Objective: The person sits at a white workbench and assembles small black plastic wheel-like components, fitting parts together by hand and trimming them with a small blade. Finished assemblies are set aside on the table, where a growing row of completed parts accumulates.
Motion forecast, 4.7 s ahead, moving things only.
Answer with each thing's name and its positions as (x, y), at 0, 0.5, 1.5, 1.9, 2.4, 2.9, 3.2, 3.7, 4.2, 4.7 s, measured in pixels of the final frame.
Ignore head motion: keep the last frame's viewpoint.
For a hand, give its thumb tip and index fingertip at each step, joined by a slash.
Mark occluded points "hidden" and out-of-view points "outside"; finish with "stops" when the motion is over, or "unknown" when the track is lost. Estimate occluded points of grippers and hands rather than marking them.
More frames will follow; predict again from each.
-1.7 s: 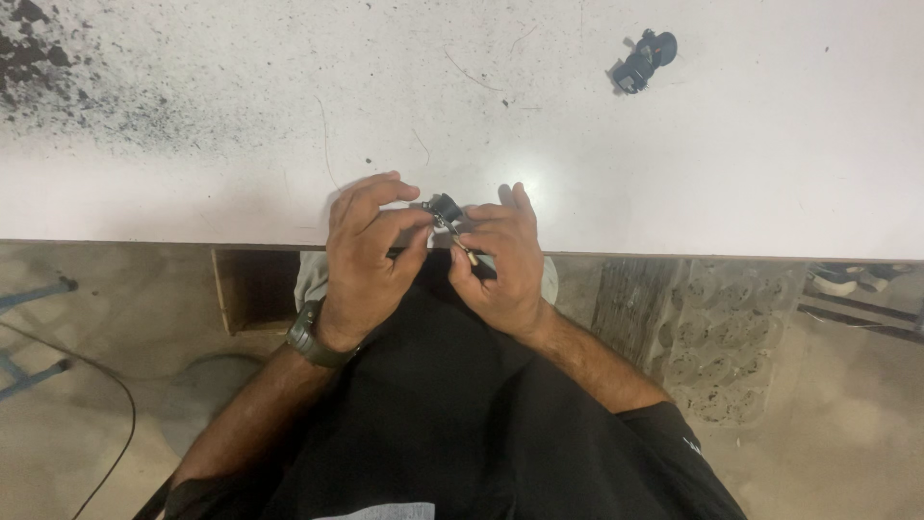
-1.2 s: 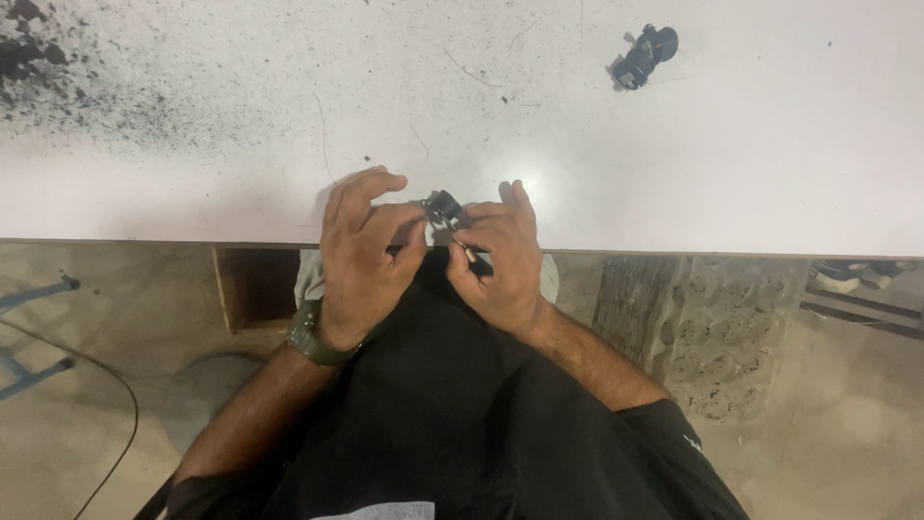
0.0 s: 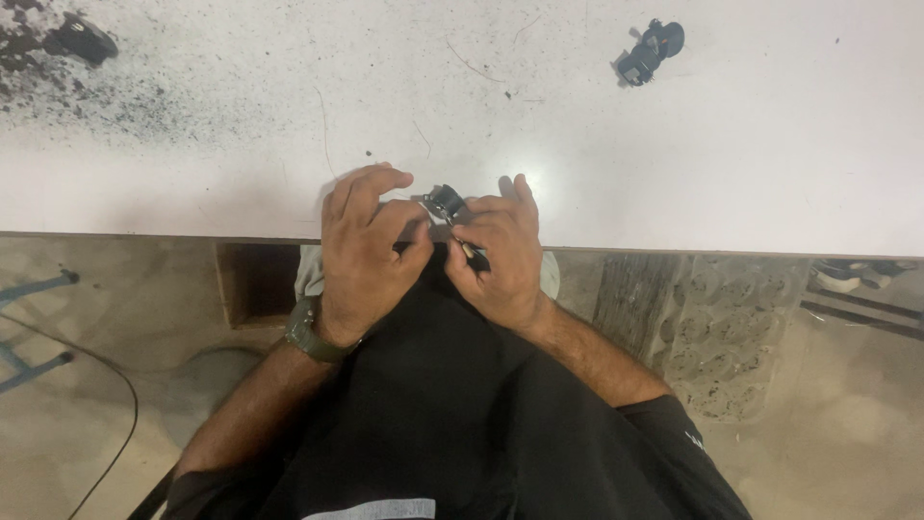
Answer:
small blade with taped handle: (465, 246) (465, 245) (468, 242) (470, 242) (470, 240) (471, 241) (468, 247) (474, 220) (471, 176) (471, 188)
right hand: (455, 241)/(461, 232) (454, 239)/(460, 230) (461, 238)/(468, 233) (461, 237)/(470, 230) (460, 236)/(470, 228) (461, 237)/(471, 229) (459, 242)/(468, 236) (477, 237)/(471, 228) (449, 228)/(460, 193) (444, 234)/(461, 203)

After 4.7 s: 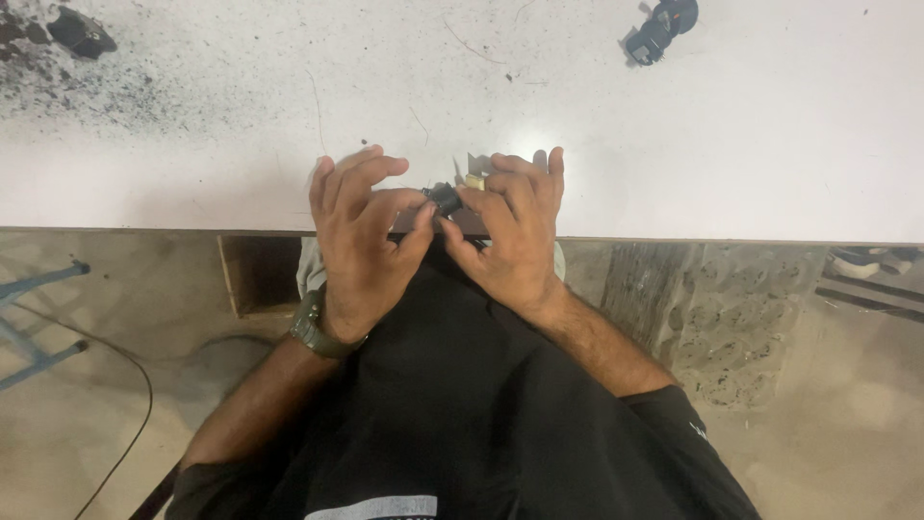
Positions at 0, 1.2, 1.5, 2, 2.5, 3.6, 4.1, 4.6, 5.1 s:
small blade with taped handle: (472, 176) (468, 235) (468, 234) (468, 233) (455, 228) (463, 222) (460, 162) (462, 171) (457, 171)
right hand: (445, 224)/(462, 192) (465, 235)/(471, 227) (463, 231)/(467, 224) (461, 231)/(465, 224) (458, 235)/(463, 232) (471, 225)/(469, 224) (438, 216)/(449, 176) (437, 217)/(451, 190) (446, 227)/(448, 191)

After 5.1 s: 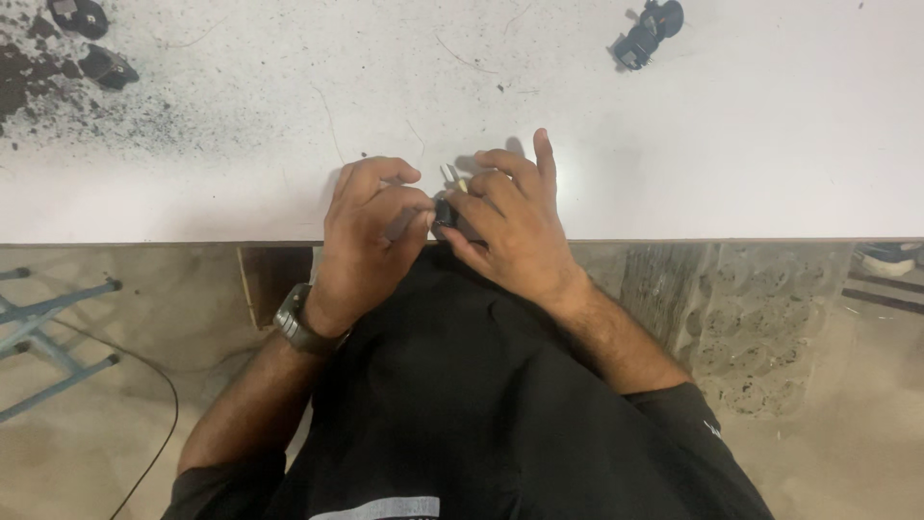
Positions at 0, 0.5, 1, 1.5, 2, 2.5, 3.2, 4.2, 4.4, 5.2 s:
small blade with taped handle: (455, 179) (487, 212) (480, 239) (497, 238) (551, 167) (468, 167) (457, 223) (448, 245) (449, 244) (465, 218)
black plastic wheel part: (443, 214) (451, 204) (465, 206) (482, 195) (723, 30) stops
black plastic wheel part: (107, 68) (107, 68) (114, 68) (121, 67) (127, 67) (418, 201) stops
left hand: (426, 216)/(421, 206) (429, 217)/(418, 218) (440, 220)/(428, 215) (453, 221)/(443, 214) (174, 48)/(116, 34) (430, 216)/(421, 193) (414, 219)/(406, 209) (416, 221)/(410, 213) (412, 222)/(407, 213) (409, 221)/(394, 190)
right hand: (446, 234)/(447, 198) (470, 229)/(478, 219) (472, 237)/(480, 234) (490, 228)/(492, 223) (552, 179)/(565, 166) (464, 232)/(458, 185) (452, 237)/(454, 229) (440, 238)/(441, 231) (442, 238)/(443, 231) (463, 230)/(447, 225)

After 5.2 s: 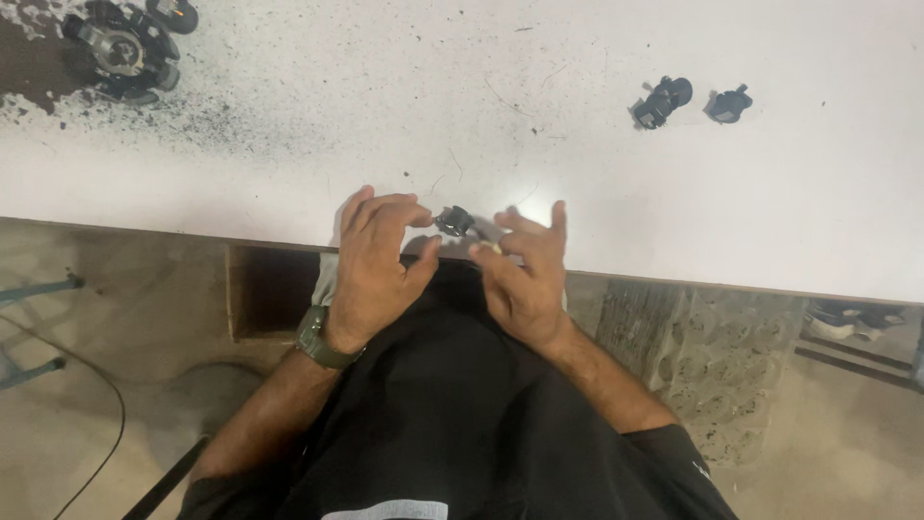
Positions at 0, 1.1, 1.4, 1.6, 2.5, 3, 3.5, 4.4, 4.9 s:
small blade with taped handle: (488, 243) (473, 199) (480, 207) (476, 266) (476, 254) (496, 255) (593, 188) (500, 199) (490, 263)
black plastic wheel part: (455, 221) (457, 240) (455, 234) (464, 234) (465, 235) (480, 226) (700, 71) stops
black plastic wheel part: (173, 14) (173, 14) (173, 14) hidden hidden hidden (185, 8) (478, 224) (476, 229)
left hand: (435, 241)/(426, 210) (436, 239)/(433, 233) (436, 244)/(428, 240) (445, 246)/(439, 237) (449, 248)/(443, 241) (452, 237)/(446, 228) (184, 23)/outside (455, 241)/(462, 221) (455, 249)/(454, 242)
right hand: (483, 254)/(473, 247) (466, 258)/(468, 232) (468, 255)/(470, 230) (469, 268)/(477, 254) (476, 265)/(477, 256) (498, 243)/(498, 234) (597, 197)/(606, 186) (464, 244)/(486, 209) (486, 262)/(494, 253)

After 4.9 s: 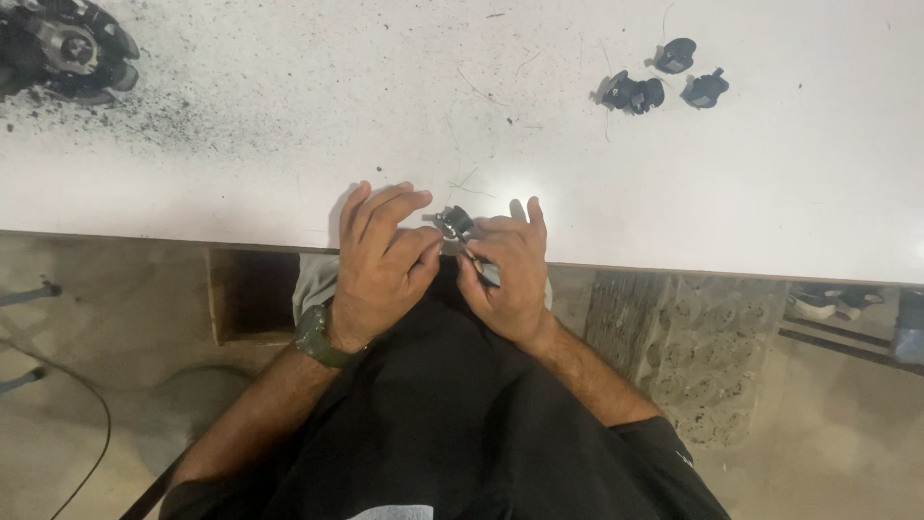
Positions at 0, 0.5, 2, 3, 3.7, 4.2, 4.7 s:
small blade with taped handle: (471, 257) (469, 260) (476, 188) (453, 204) (456, 257) (498, 247) (609, 71)
black plastic wheel part: (455, 222) (454, 221) (453, 216) (445, 231) (453, 228) (492, 214) hidden
left hand: (434, 244)/(432, 237) (445, 244)/(441, 244) (430, 223)/(426, 206) (415, 232)/(414, 226) (431, 240)/(425, 228) (474, 242)/(471, 232) (363, 235)/(361, 226)
right hand: (466, 256)/(474, 246) (460, 254)/(467, 245) (456, 241)/(464, 203) (440, 255)/(442, 219) (451, 259)/(457, 246) (493, 235)/(498, 226) (618, 80)/(626, 62)

